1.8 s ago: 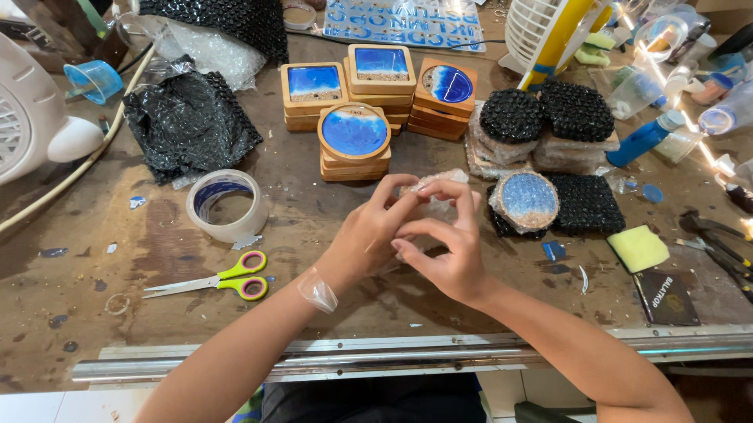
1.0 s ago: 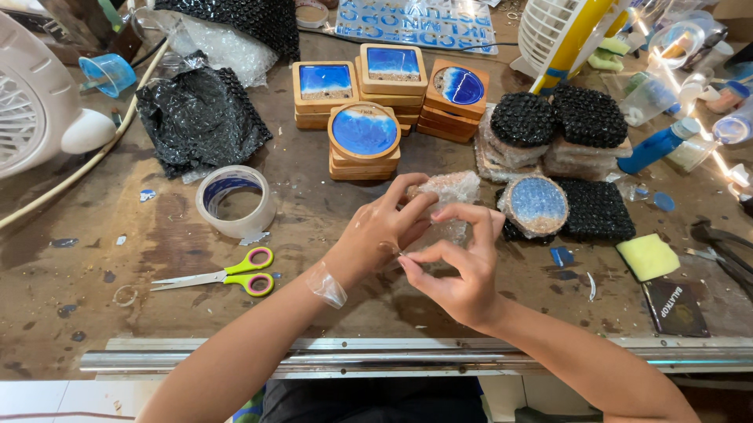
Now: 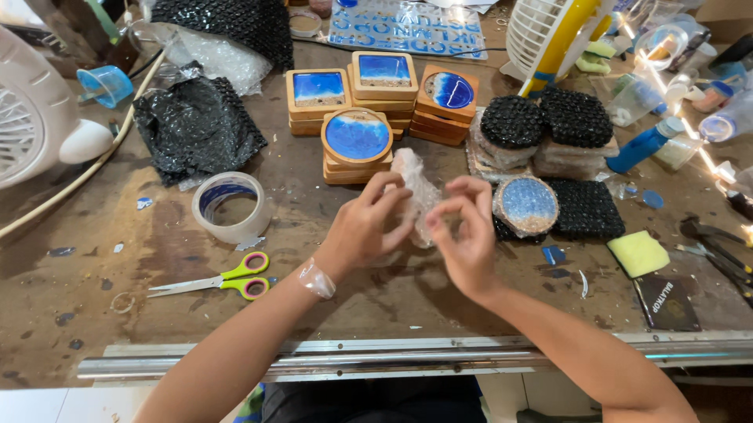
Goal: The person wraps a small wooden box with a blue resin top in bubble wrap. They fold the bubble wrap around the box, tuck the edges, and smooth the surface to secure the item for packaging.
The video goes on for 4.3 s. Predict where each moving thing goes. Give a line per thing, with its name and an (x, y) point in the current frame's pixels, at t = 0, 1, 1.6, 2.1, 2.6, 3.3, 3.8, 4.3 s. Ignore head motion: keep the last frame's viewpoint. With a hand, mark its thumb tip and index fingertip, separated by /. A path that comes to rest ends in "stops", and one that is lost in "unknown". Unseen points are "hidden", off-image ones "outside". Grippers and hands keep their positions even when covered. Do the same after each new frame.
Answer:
bubble-wrapped square wooden box: (415, 195) (414, 204) (416, 204) (414, 203) (414, 206) (415, 205) (415, 206) (431, 197)
left hand: (414, 217)/(409, 197) (406, 217)/(398, 191) (414, 228)/(404, 187) (420, 228)/(414, 196) (406, 207)/(401, 186) (419, 227)/(411, 203) (416, 225)/(403, 204) (410, 210)/(398, 183)
right hand: (426, 217)/(432, 223) (428, 193)/(423, 203) (418, 202)/(426, 213) (415, 205)/(431, 216) (424, 199)/(427, 210) (421, 209)/(423, 215) (415, 206)/(436, 211) (417, 206)/(452, 164)

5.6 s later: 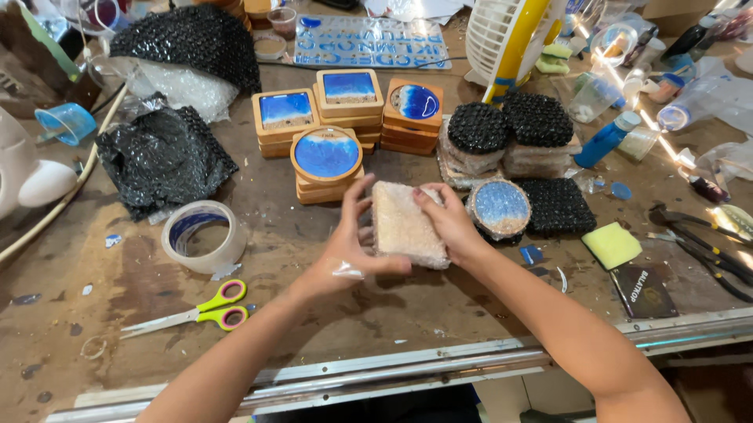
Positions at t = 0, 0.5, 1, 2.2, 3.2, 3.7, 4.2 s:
left hand: (414, 269)/(372, 175) (392, 236)/(376, 226) (392, 247)/(379, 219) (396, 245)/(379, 226) (391, 244)/(381, 226) (390, 241)/(380, 226) (386, 234)/(383, 219)
right hand: (411, 192)/(419, 190) (413, 194)/(419, 195) (367, 258)/(362, 248) (365, 274)/(380, 269) (361, 276)/(353, 273) (362, 277)/(375, 282) (365, 280)/(372, 283)

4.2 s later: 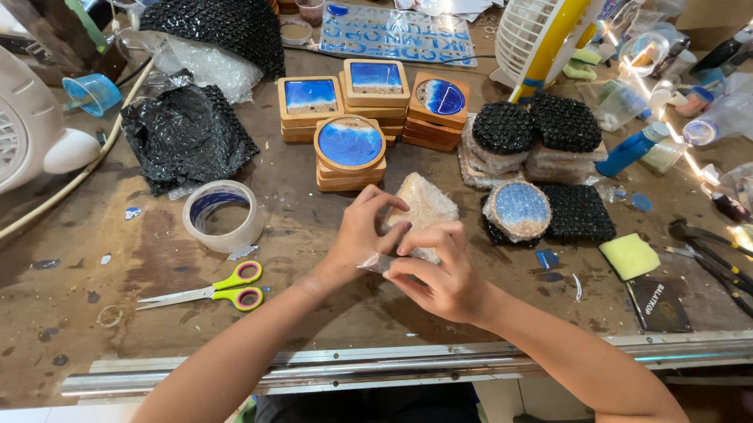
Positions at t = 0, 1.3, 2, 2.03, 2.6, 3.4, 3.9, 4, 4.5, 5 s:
bubble-wrapped square wooden box: (421, 214) (421, 244) (420, 245) (421, 245) (423, 241) (426, 241) (426, 241) (426, 241) (424, 241) (417, 226)
left hand: (407, 225)/(406, 210) (401, 242)/(399, 234) (400, 237)/(397, 229) (400, 238)/(397, 230) (403, 245)/(403, 219) (406, 259)/(407, 221) (408, 254)/(407, 220) (405, 253)/(407, 219) (401, 253)/(401, 221) (393, 229)/(388, 200)
right hand: (389, 268)/(395, 271) (425, 216)/(433, 219) (397, 249)/(417, 231) (398, 250)/(416, 231) (410, 242)/(422, 222) (417, 243)/(418, 209) (417, 235)/(426, 220) (413, 234)/(425, 219) (416, 231)/(422, 217) (438, 191)/(440, 188)

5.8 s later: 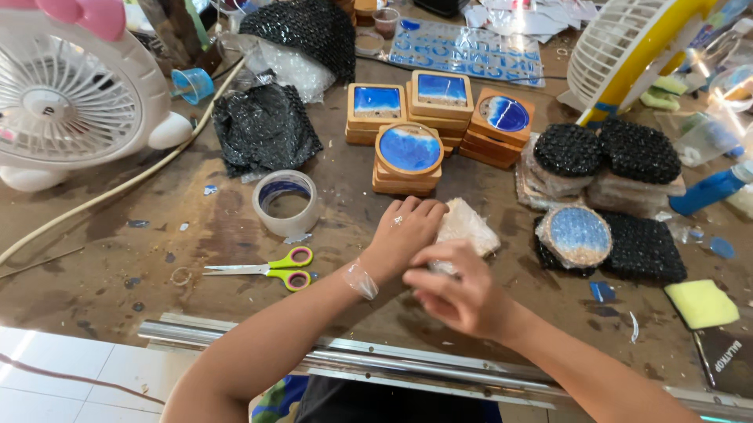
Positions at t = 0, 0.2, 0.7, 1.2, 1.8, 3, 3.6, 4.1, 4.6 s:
bubble-wrapped square wooden box: (464, 233) (467, 235) (469, 240) (475, 238) (476, 238) (482, 273) (479, 229) (474, 223) (470, 223)
clear tape strip: (360, 280) (373, 289) (443, 233) (500, 188) (502, 211) hidden hidden hidden hidden
left hand: (431, 232)/(438, 216) (446, 236)/(451, 220) (467, 239)/(470, 207) (445, 279)/(449, 259) (446, 286)/(451, 264) (437, 261)/(443, 254) (447, 258)/(449, 242) (451, 249)/(452, 244) (449, 242)/(453, 231)
right hand: (414, 291)/(406, 274) (391, 306)/(384, 290) (547, 234)/(554, 234) (519, 193)/(521, 192) (526, 199)/(516, 206) (481, 233)/(489, 209) (510, 222)/(523, 187) (501, 201)/(506, 182) (477, 231)/(480, 211)

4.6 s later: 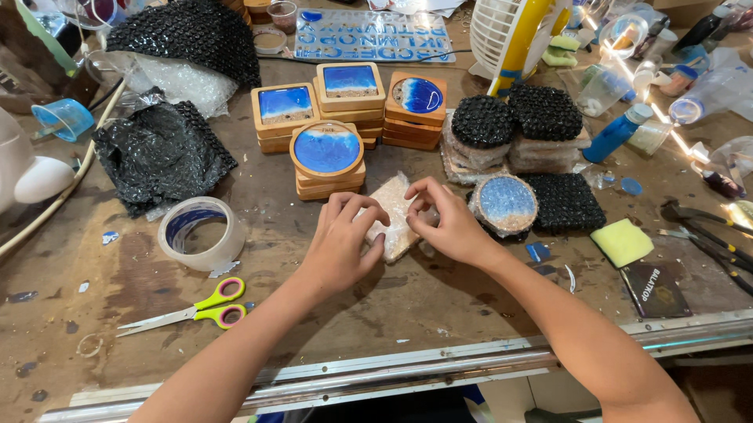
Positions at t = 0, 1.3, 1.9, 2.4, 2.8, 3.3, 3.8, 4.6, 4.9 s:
bubble-wrapped square wooden box: (392, 219) (384, 217) (381, 205) (389, 207) (389, 207) (393, 218) (406, 256) (420, 253) (418, 256)
clear tape strip: hidden hidden hidden hidden (364, 269) (378, 218) (390, 177) (401, 166) (400, 171)
left hand: (381, 238)/(383, 227) (383, 254)/(395, 238) (389, 252)/(396, 240) (389, 266)/(403, 241) (389, 270)/(407, 243) (359, 246)/(352, 198) (354, 235)/(359, 213) (376, 216)/(386, 218) (387, 233)/(384, 207)
right hand: (409, 221)/(407, 200) (408, 221)/(400, 214) (379, 250)/(375, 241) (376, 260)/(379, 254) (377, 272)/(380, 272) (431, 203)/(430, 158) (409, 229)/(402, 185) (408, 216)/(415, 171) (401, 221)/(411, 178)

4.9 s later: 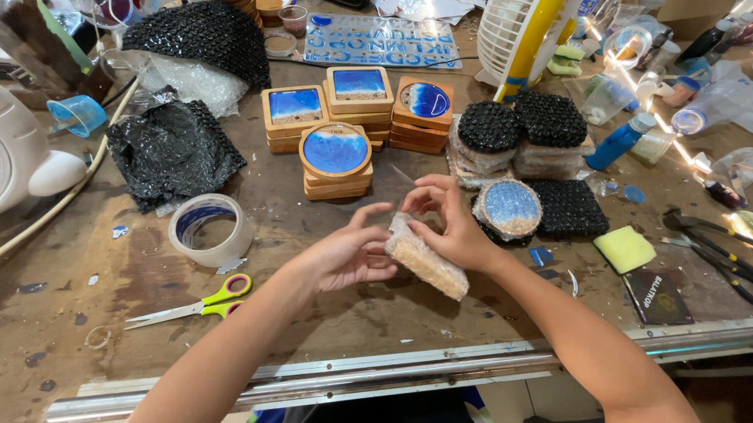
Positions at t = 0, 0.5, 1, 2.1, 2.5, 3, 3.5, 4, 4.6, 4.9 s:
bubble-wrapped square wooden box: (426, 257) (394, 210) (390, 206) (391, 213) stops
clear tape strip: (409, 173) (407, 181) (424, 182) hidden hidden hidden hidden hidden hidden hidden
left hand: (394, 234)/(391, 209) (386, 223)/(385, 187) (393, 221)/(385, 189) (395, 234)/(380, 203) (396, 235)/(382, 204) (393, 233)/(380, 204) (400, 240)/(388, 209) (401, 243)/(385, 211) (398, 243)/(382, 211) (395, 243)/(380, 216)
right hand: (409, 223)/(419, 181) (422, 204)/(429, 180) (412, 224)/(438, 189) (408, 223)/(418, 223) (401, 231)/(420, 227) (400, 240)/(416, 225) (407, 234)/(411, 229) (402, 236)/(416, 229) (413, 231)/(417, 197) (407, 237)/(410, 208)

